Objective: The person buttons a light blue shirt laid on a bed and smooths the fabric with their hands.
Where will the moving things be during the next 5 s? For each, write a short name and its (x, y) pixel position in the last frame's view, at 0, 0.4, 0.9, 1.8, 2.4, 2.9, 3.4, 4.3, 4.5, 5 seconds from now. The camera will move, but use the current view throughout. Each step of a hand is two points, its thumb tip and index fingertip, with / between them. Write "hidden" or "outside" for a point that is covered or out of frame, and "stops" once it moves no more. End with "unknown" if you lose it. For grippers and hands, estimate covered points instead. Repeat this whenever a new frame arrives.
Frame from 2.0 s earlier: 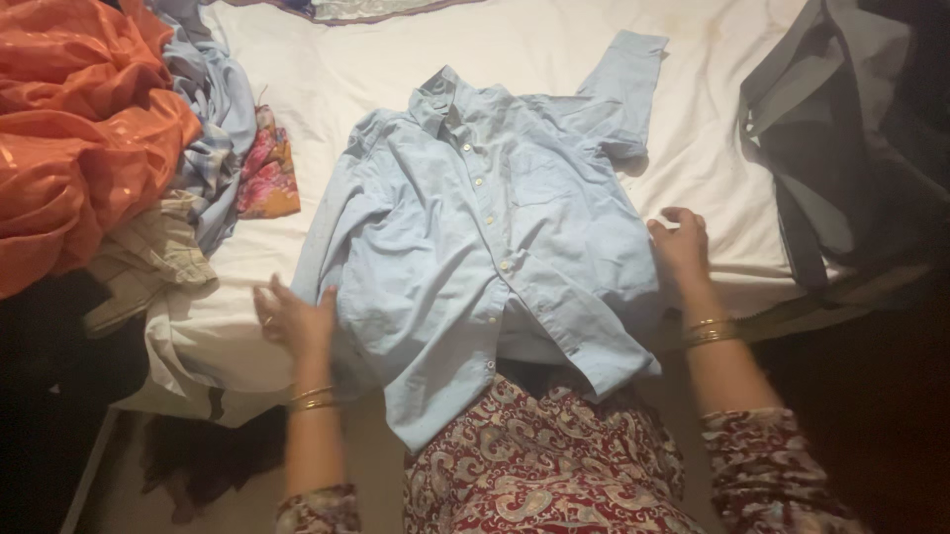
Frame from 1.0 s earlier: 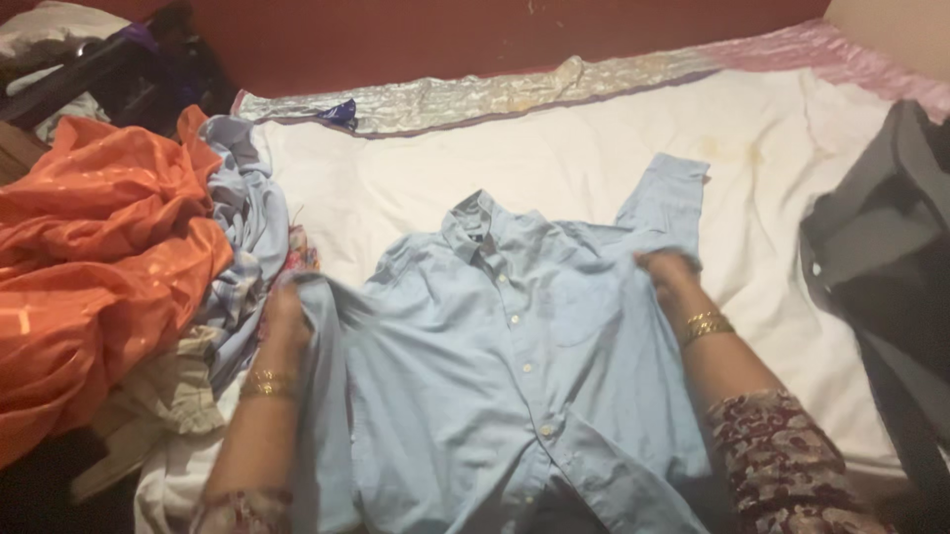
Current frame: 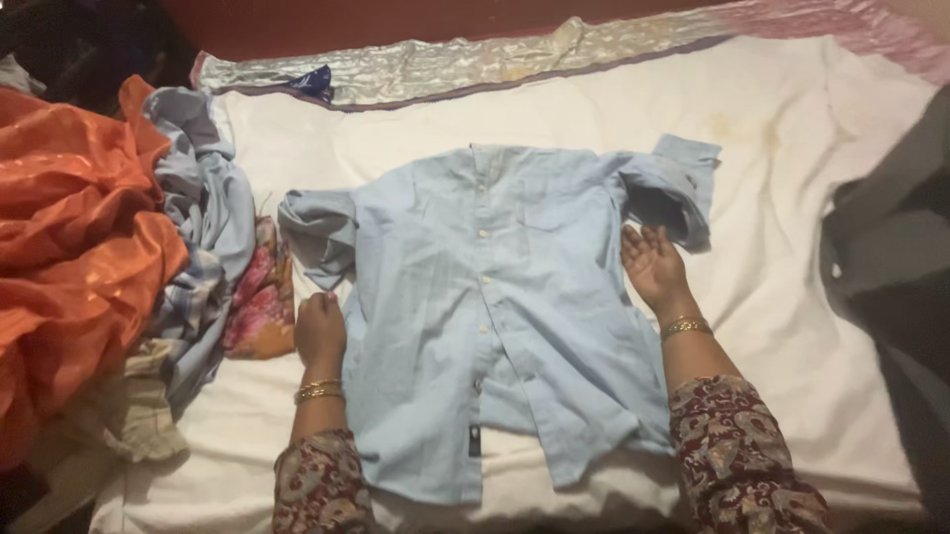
light blue button-up shirt: (487, 297) (485, 274) (503, 315) (506, 325) (511, 334) (511, 330) (519, 336) (514, 315) stops
left hand: (332, 295)/(328, 299) (338, 376)/(343, 377) (282, 452)/(302, 434) (425, 479)/(438, 444) (397, 445)/(394, 419) (372, 516)/(378, 500) (482, 516)/(481, 505) (529, 394)/(525, 395) stops
right hand: (664, 227)/(638, 225) (645, 314)/(643, 324) (737, 387)/(733, 383) (620, 468)/(605, 444) (629, 441)/(618, 425) (626, 475)/(615, 466) (578, 455)/(578, 442) (543, 389)/(540, 387) (543, 395)/(540, 395) (540, 386)/(537, 386)

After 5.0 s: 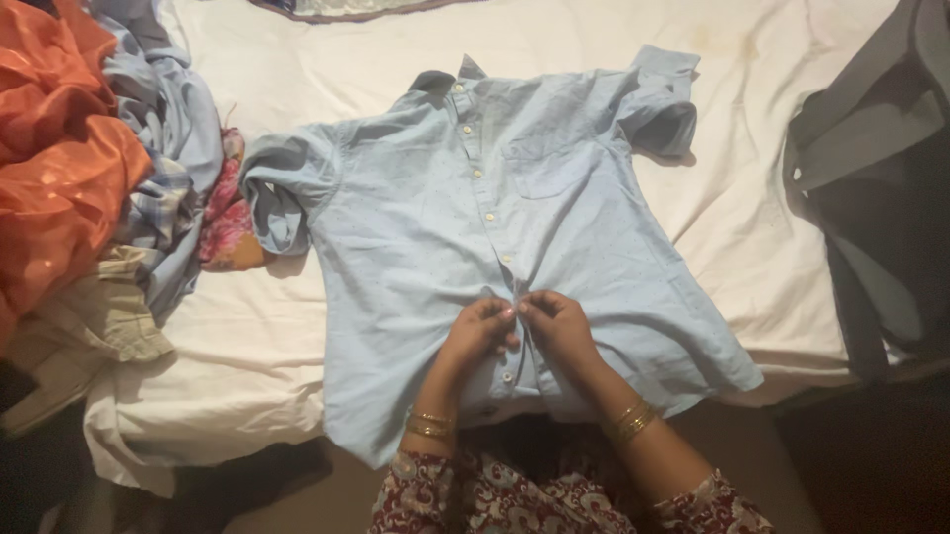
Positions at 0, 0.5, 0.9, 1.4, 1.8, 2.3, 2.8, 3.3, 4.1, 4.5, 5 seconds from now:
left hand: (510, 312)/(513, 318) (510, 304)/(516, 301) (505, 292)/(511, 298) (505, 296)/(511, 299) (511, 299)/(502, 285) (516, 296)/(493, 277) (517, 307)/(496, 281) (517, 313)/(497, 284) stops
right hand: (523, 307)/(519, 308) (523, 306)/(514, 296) (523, 305)/(518, 296) (521, 308)/(522, 301) (523, 307)/(524, 299) (524, 305)/(527, 299) (523, 303)/(526, 297) (525, 308)/(528, 300) (533, 303)/(531, 289) stops

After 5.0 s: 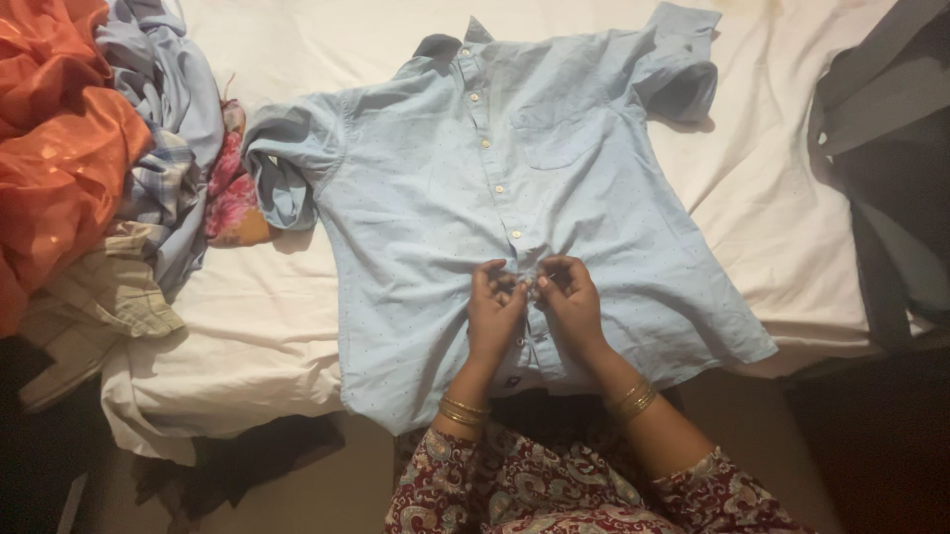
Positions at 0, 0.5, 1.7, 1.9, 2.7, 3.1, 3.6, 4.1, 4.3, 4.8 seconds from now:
left hand: (522, 288)/(504, 263) (522, 283)/(500, 257) (519, 286)/(502, 264) (518, 288)/(502, 264) (518, 287)/(500, 263) (522, 288)/(506, 264) (524, 291)/(507, 263) (513, 284)/(493, 265) (513, 291)/(491, 274) (522, 345)/(515, 337)
right hand: (541, 280)/(544, 263) (529, 284)/(535, 270) (529, 284)/(537, 279) (527, 283)/(539, 277) (532, 285)/(548, 272) (533, 285)/(547, 272) (534, 284)/(547, 274) (545, 275)/(557, 261) (555, 287)/(562, 278) (533, 356)/(546, 331)

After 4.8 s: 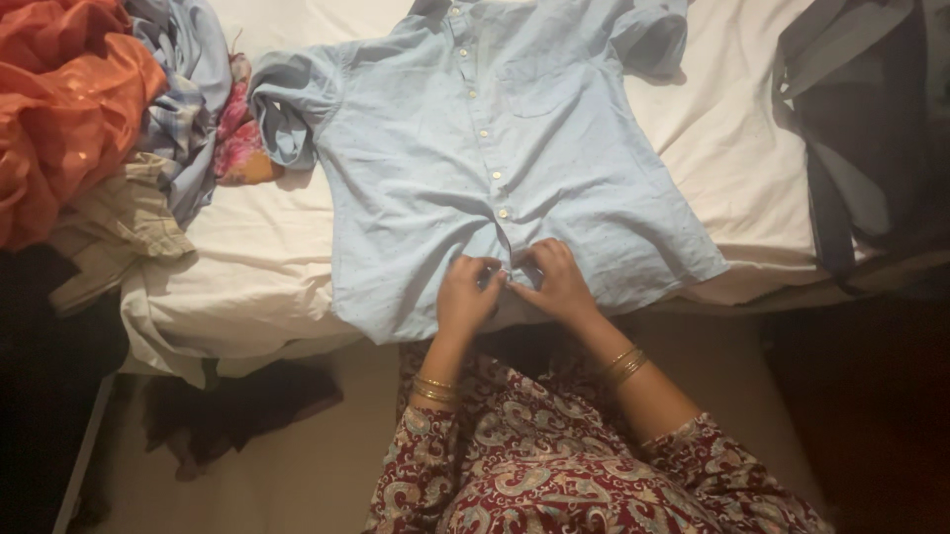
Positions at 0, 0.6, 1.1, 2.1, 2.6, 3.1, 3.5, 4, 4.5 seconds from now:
left hand: (501, 273)/(495, 267) (504, 266)/(493, 265) (513, 234)/(514, 234) (511, 232)/(513, 229) (514, 232)/(515, 230) (507, 227)/(507, 229) (502, 225)/(500, 224) (501, 229)/(495, 219) (508, 236)/(495, 217)
right hand: (511, 283)/(524, 260) (519, 265)/(528, 254) (521, 233)/(525, 233) (529, 229)/(523, 229) (516, 239)/(523, 234) stops

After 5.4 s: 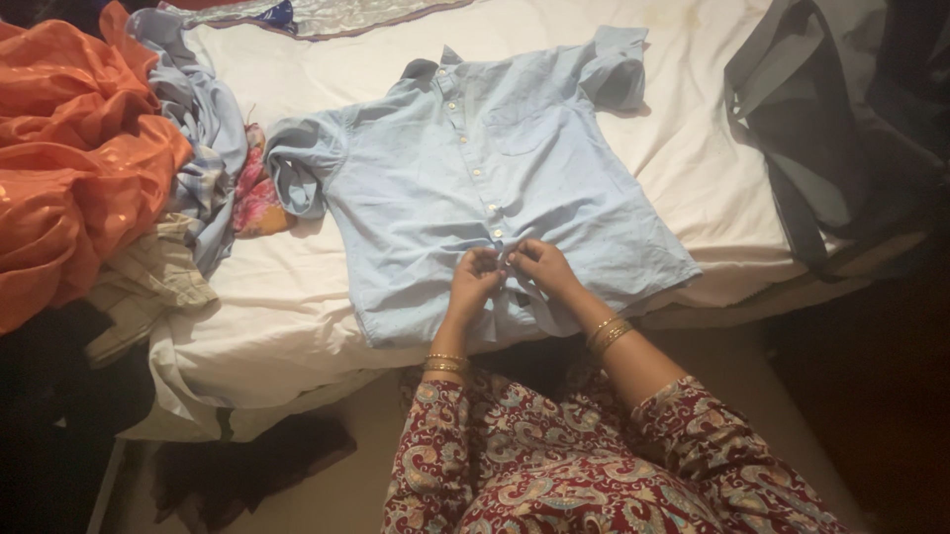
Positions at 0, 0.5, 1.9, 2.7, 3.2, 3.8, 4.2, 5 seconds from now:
light blue button-up shirt: (487, 193) (485, 194) (503, 208) (450, 29) (442, 12) (446, 104) (445, 105) (451, 129)
left hand: (503, 271)/(494, 253) (504, 271)/(495, 254) (357, 342)/(348, 326) (325, 152)/(319, 150) (225, 62)/(222, 42) (328, 189)/(323, 179) (334, 176)/(312, 162) (319, 232)/(318, 207)
right hand: (512, 258)/(513, 260) (509, 261)/(512, 265) (721, 267)/(713, 248) (626, 70)/(622, 72) outside (608, 140)/(613, 122) (617, 130)/(617, 126) (646, 151)/(644, 141)

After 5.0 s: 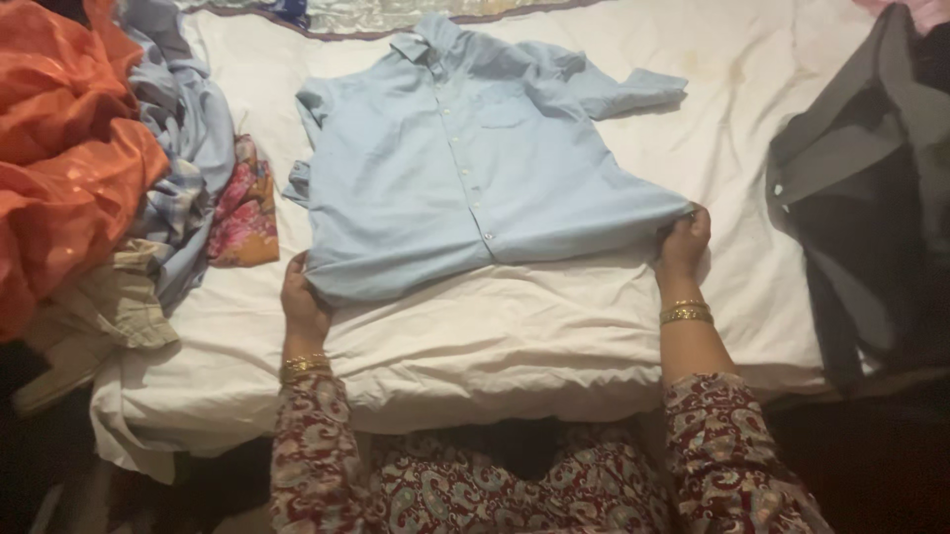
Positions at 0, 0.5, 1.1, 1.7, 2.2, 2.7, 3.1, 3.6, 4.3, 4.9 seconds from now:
light blue button-up shirt: (466, 171) (459, 158) (463, 167) (460, 147) (469, 153) (475, 165) (472, 176) (466, 174) (476, 184) (471, 187)
left hand: (308, 274)/(310, 244) (311, 257)/(317, 243) (327, 258)/(277, 252) (319, 176)/(304, 172) (424, 281)/(421, 267) (477, 291)/(487, 268) (491, 295)/(482, 287) (323, 317)/(314, 325) (330, 295)/(341, 292) (297, 318)/(299, 312)
right hand: (685, 213)/(684, 200) (677, 201)/(660, 197) (619, 217)/(612, 189) (610, 122)/(618, 120) (529, 267)/(530, 252) (536, 298)/(531, 290) (531, 292)/(546, 295) (521, 295)/(544, 298) (648, 247)/(674, 237) (683, 250)/(683, 246)

